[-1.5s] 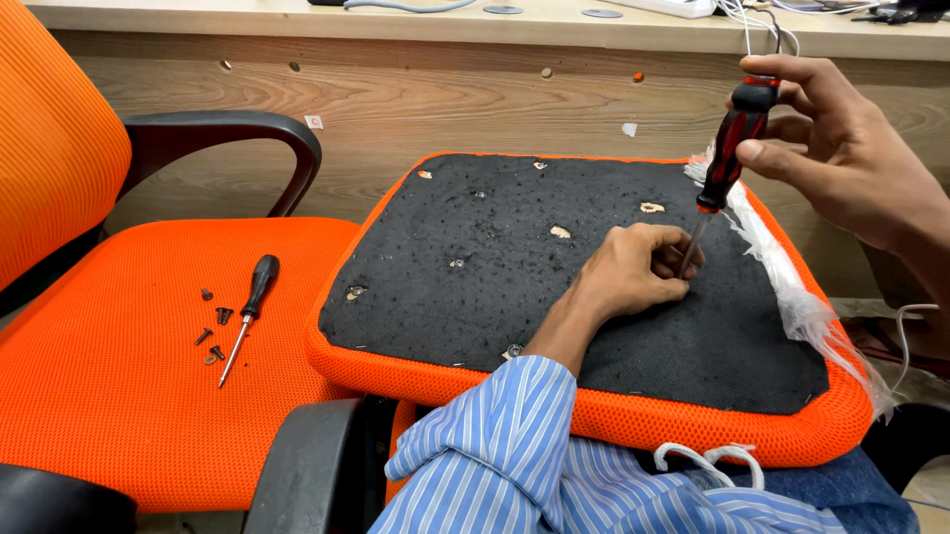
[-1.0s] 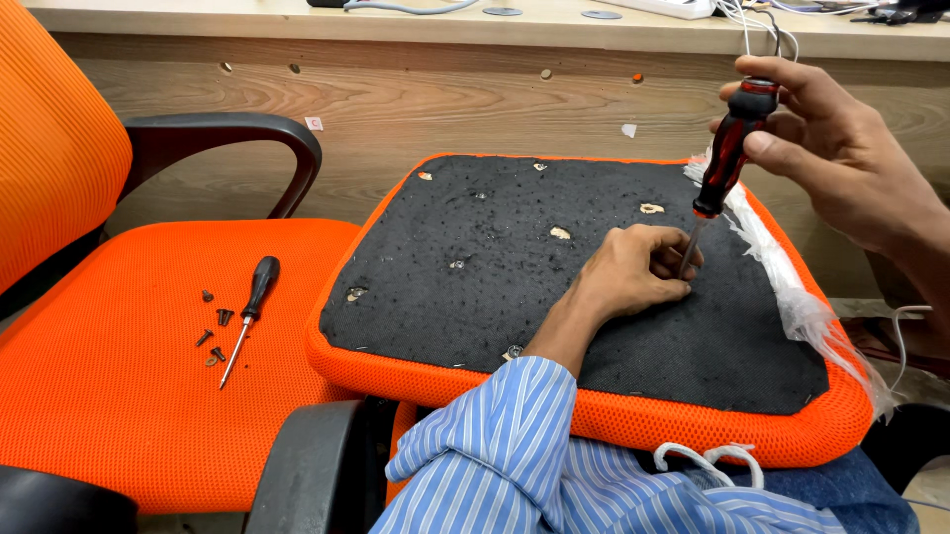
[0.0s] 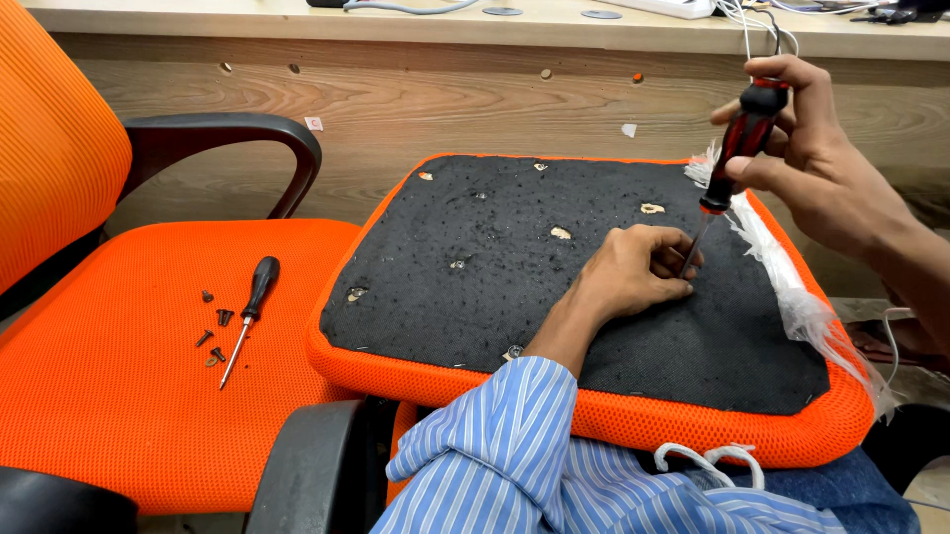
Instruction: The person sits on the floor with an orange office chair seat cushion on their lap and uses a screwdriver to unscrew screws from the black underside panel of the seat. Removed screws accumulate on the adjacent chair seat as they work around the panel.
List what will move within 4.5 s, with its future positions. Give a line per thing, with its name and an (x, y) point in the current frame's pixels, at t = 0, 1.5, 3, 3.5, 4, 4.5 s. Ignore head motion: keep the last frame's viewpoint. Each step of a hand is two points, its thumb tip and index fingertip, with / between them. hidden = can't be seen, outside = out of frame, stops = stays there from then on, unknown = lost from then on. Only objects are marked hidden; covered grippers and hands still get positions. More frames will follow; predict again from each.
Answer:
right hand: (728, 164)/(750, 63) (728, 150)/(770, 74) (733, 167)/(766, 75) (736, 160)/(753, 68) (736, 162)/(756, 74) (722, 186)/(741, 66)

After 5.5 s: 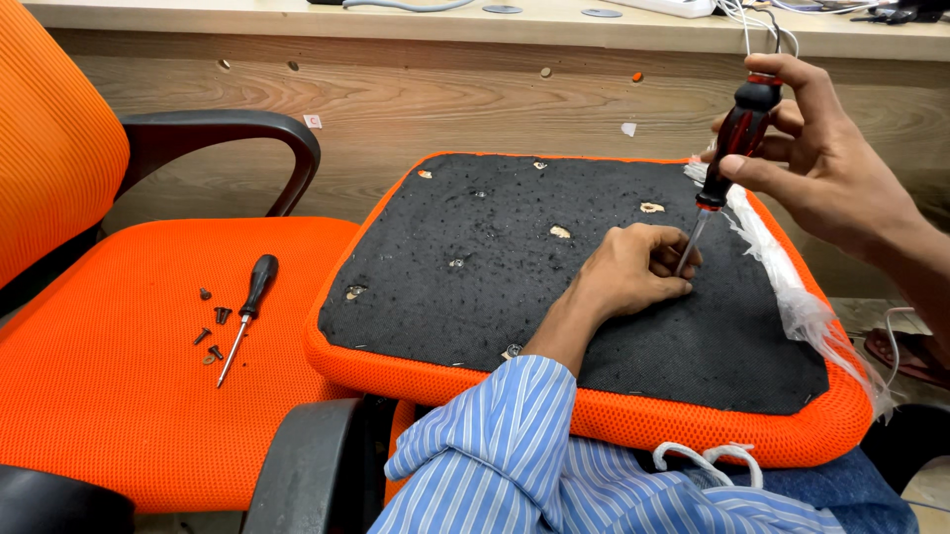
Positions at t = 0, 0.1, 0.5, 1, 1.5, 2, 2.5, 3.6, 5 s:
right hand: (724, 168)/(751, 63) (735, 163)/(748, 63) (721, 167)/(759, 65) (724, 170)/(765, 74) (721, 170)/(771, 73) (730, 170)/(770, 79) (741, 167)/(757, 76) (738, 156)/(757, 65) (737, 171)/(746, 77)

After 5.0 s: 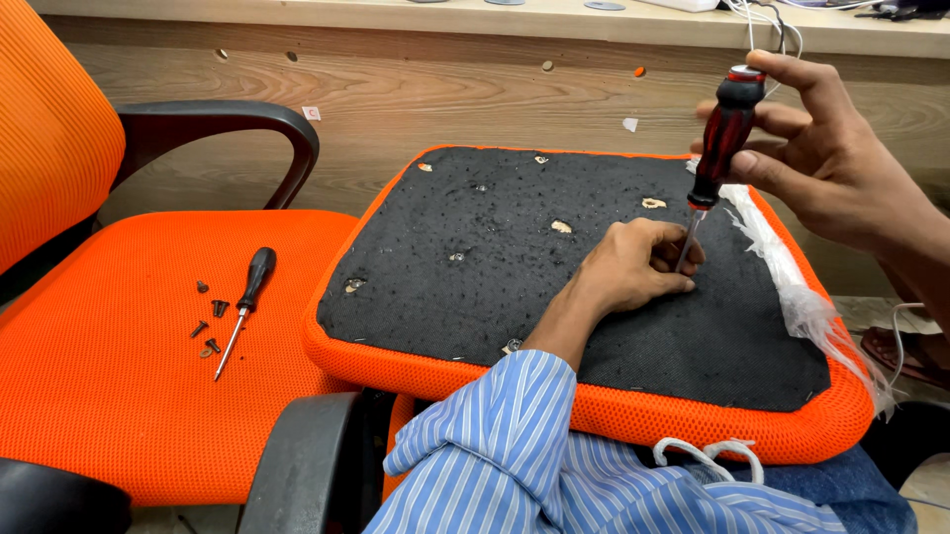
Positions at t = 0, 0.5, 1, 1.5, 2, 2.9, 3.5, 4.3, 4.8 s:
red and black screwdriver: (714, 163) (720, 159) (723, 160) (729, 161) (731, 162) (731, 162) (741, 158) (715, 164) (722, 161)
right hand: (741, 166)/(752, 70) (742, 164)/(761, 70) (736, 165)/(753, 65) (742, 162)/(761, 70) (766, 132)/(767, 63) (723, 174)/(764, 66) (722, 170)/(769, 60) (740, 159)/(753, 73) (747, 157)/(759, 70)

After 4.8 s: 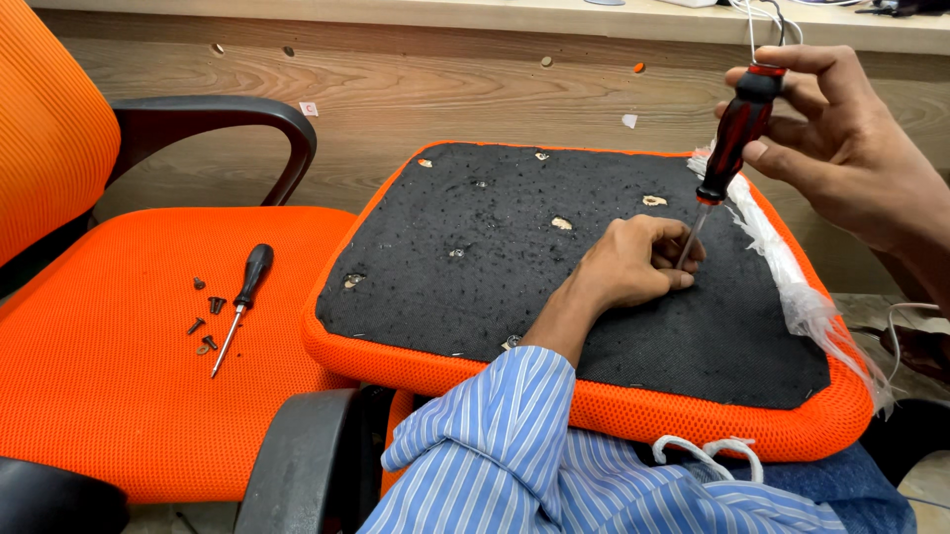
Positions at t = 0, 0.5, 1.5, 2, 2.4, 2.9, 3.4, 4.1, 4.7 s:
right hand: (751, 153)/(764, 66) (738, 160)/(772, 65) (744, 163)/(775, 72) (749, 146)/(773, 64) (757, 128)/(781, 64) (746, 153)/(761, 62) (747, 165)/(773, 63) (744, 167)/(784, 69) (743, 162)/(776, 59)

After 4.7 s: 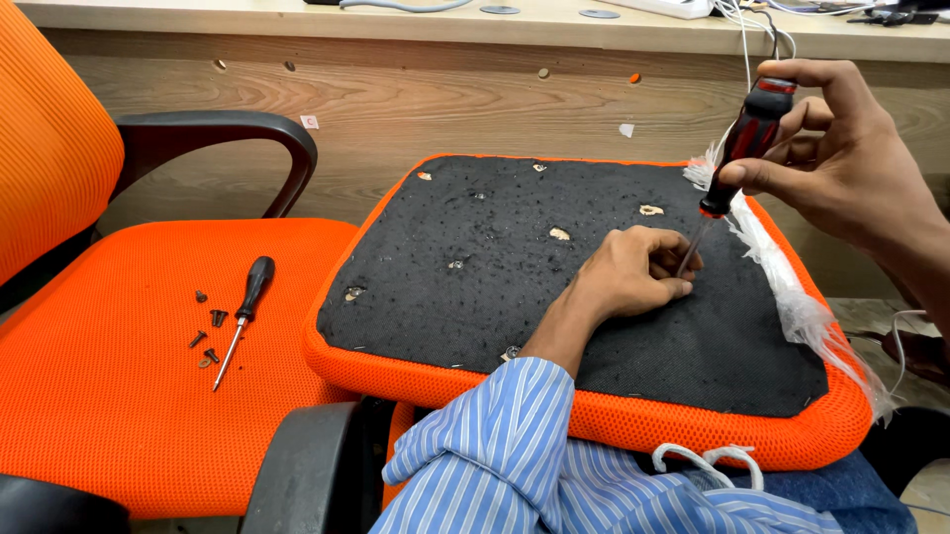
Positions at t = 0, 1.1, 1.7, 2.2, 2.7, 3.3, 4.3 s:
right hand: (735, 174)/(764, 75) (754, 145)/(785, 78) (720, 184)/(754, 72) (720, 183)/(754, 75) (754, 143)/(755, 73) (731, 166)/(763, 78) (752, 150)/(784, 87)

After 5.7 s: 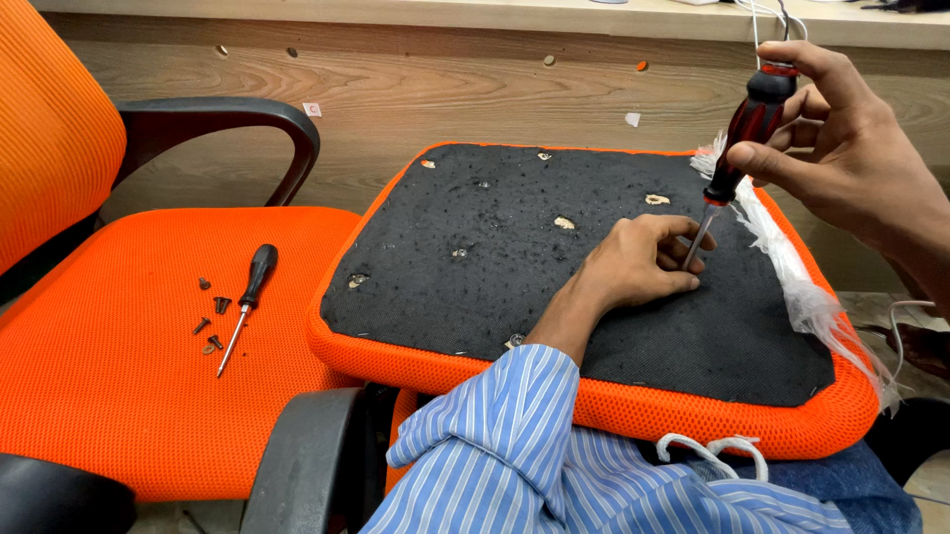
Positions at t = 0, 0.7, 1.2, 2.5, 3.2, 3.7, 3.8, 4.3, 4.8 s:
right hand: (742, 165)/(766, 60) (741, 161)/(763, 52) (734, 174)/(763, 54) (767, 134)/(772, 44) (752, 148)/(779, 49) (756, 153)/(781, 35) (739, 161)/(770, 47) (728, 169)/(766, 54) (742, 155)/(768, 57)

